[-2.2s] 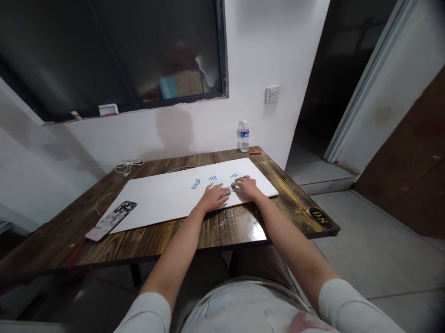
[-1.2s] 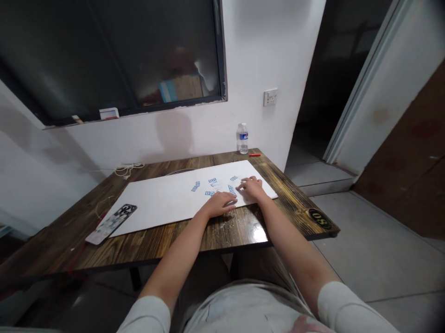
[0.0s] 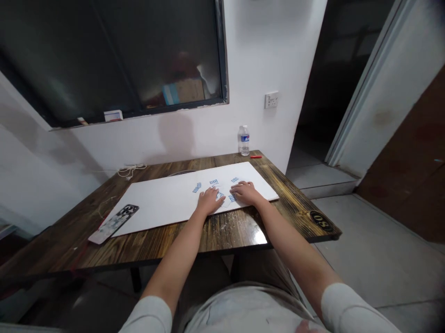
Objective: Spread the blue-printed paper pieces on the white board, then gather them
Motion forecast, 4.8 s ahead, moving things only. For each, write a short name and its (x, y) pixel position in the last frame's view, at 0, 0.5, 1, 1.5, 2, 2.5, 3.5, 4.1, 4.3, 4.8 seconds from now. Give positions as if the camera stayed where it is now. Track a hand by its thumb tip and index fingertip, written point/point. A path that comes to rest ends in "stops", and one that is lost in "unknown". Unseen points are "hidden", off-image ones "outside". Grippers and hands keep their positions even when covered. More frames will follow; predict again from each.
left hand: (224, 197)/(220, 191) (222, 197)/(219, 188) (222, 197)/(219, 189) (220, 196)/(218, 190) (216, 193)/(211, 193) (218, 194)/(212, 190) (222, 196)/(217, 191) (216, 196)/(222, 196) (218, 196)/(223, 194) (214, 194)/(220, 191)
right hand: (234, 193)/(229, 194) (221, 190)/(217, 186) (225, 190)/(220, 186) (225, 190)/(223, 193) (221, 191)/(216, 184) (223, 191)/(218, 190) (227, 190)/(222, 185) (224, 191)/(225, 193) (225, 190)/(226, 191) (228, 187)/(226, 186)

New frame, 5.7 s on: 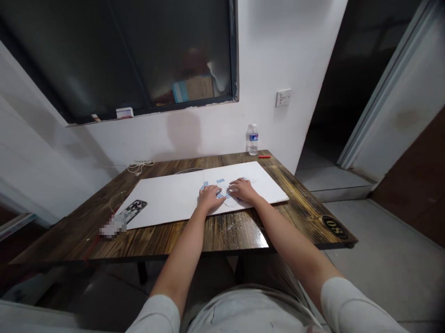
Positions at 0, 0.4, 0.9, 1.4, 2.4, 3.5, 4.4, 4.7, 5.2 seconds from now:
left hand: (226, 198)/(222, 190) (222, 195)/(220, 188) (219, 203)/(219, 188) (220, 195)/(220, 196) (222, 194)/(224, 192) (228, 205)/(231, 195) (228, 202)/(231, 196) (219, 188)/(223, 188) (197, 174)/(199, 186)
right hand: (229, 192)/(228, 191) (228, 193)/(227, 187) (226, 196)/(224, 194) (226, 198)/(227, 197) (229, 190)/(227, 189) (237, 206)/(234, 193) (232, 198)/(235, 192) (235, 184)/(237, 187) (257, 165)/(256, 169)

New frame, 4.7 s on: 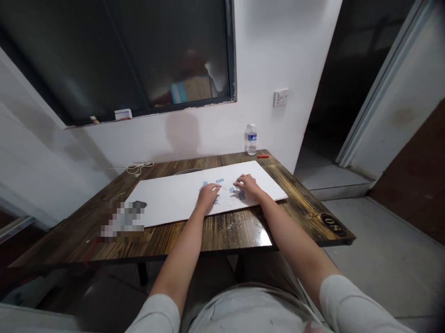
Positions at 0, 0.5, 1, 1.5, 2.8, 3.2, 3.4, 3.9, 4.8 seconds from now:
blue-printed paper piece: hidden (242, 191) (242, 191) (242, 191) (242, 191) (242, 191) (242, 191) (242, 193) (233, 189)
left hand: (219, 188)/(222, 187) (196, 174)/(198, 186) (195, 180)/(191, 190) (201, 181)/(197, 182) (226, 189)/(226, 187) (221, 185)/(220, 184) (219, 183)/(219, 184) (219, 184)/(219, 185) (226, 187)/(225, 187)
right hand: (234, 184)/(236, 186) (256, 164)/(255, 168) (264, 163)/(265, 174) (250, 183)/(251, 177) (227, 183)/(228, 186) (234, 185)/(236, 186) (241, 197)/(241, 192) (243, 199)/(241, 194) (232, 187)/(234, 188)

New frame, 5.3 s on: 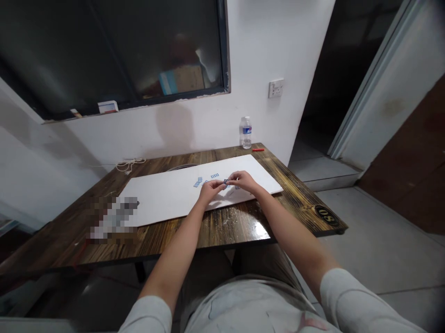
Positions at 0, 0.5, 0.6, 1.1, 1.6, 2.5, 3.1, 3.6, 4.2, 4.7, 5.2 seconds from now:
bunch of blue-printed paper pieces: (226, 182) (217, 177) (215, 176) (215, 177) (215, 177) (218, 178) (222, 180) (224, 180) (224, 178) (224, 179) (214, 177)
left hand: (226, 185)/(225, 185) (216, 180)/(214, 179) (214, 180)/(213, 178) (214, 180)/(213, 179) (215, 180)/(213, 179) (219, 180)/(217, 180) (222, 181)/(220, 180) (222, 182)/(222, 183) (224, 183)/(221, 180) (223, 182)/(221, 182) (214, 178)/(211, 177)
right hand: (225, 183)/(228, 183) (241, 182)/(241, 178) (239, 187)/(239, 181) (237, 190)/(237, 184) (236, 187)/(235, 186) (225, 182)/(225, 180) (222, 187)/(223, 176) (223, 184)/(226, 183) (224, 184)/(229, 183) (222, 185)/(227, 184) (229, 186)/(225, 181)

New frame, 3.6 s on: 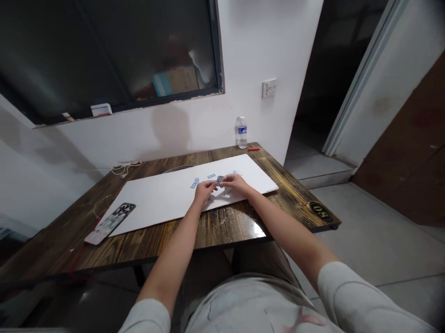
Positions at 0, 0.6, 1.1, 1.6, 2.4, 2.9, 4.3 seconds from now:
bunch of blue-printed paper pieces: (220, 180) (220, 179) (220, 180) (210, 178) (212, 179) (213, 179) (196, 174)
left hand: (218, 182)/(219, 184) (220, 184)/(217, 181) (219, 183)/(218, 183) (210, 179)/(208, 179) (213, 180)/(211, 181) (215, 179)/(212, 180) (196, 176)/(194, 176)
right hand: (219, 185)/(222, 184) (220, 185)/(225, 184) (218, 186)/(223, 185) (226, 187)/(222, 182) (224, 180)/(221, 181) (220, 184)/(216, 185) (212, 215)/(206, 205)

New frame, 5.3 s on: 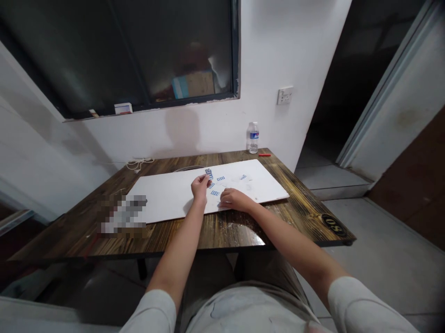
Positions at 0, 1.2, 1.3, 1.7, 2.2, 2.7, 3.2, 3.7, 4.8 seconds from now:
bunch of blue-printed paper pieces: (209, 174) (205, 181) (203, 180) (200, 180) (208, 184) (217, 187) (212, 184) (222, 180) (230, 176)
left hand: (209, 174)/(207, 175) (206, 180)/(204, 183) (202, 180)/(200, 182) (200, 180)/(198, 182) (208, 183)/(206, 184) (216, 186)/(214, 187) (214, 184)/(210, 185) (209, 179)/(207, 179) (202, 192)/(205, 192)
right hand: (218, 206)/(221, 207) (216, 187)/(207, 183) (216, 189)/(211, 185) (217, 195)/(218, 195) (221, 187)/(215, 186) (222, 185)/(216, 186) (221, 183)/(216, 178) (221, 180)/(222, 184) (229, 176)/(230, 179)

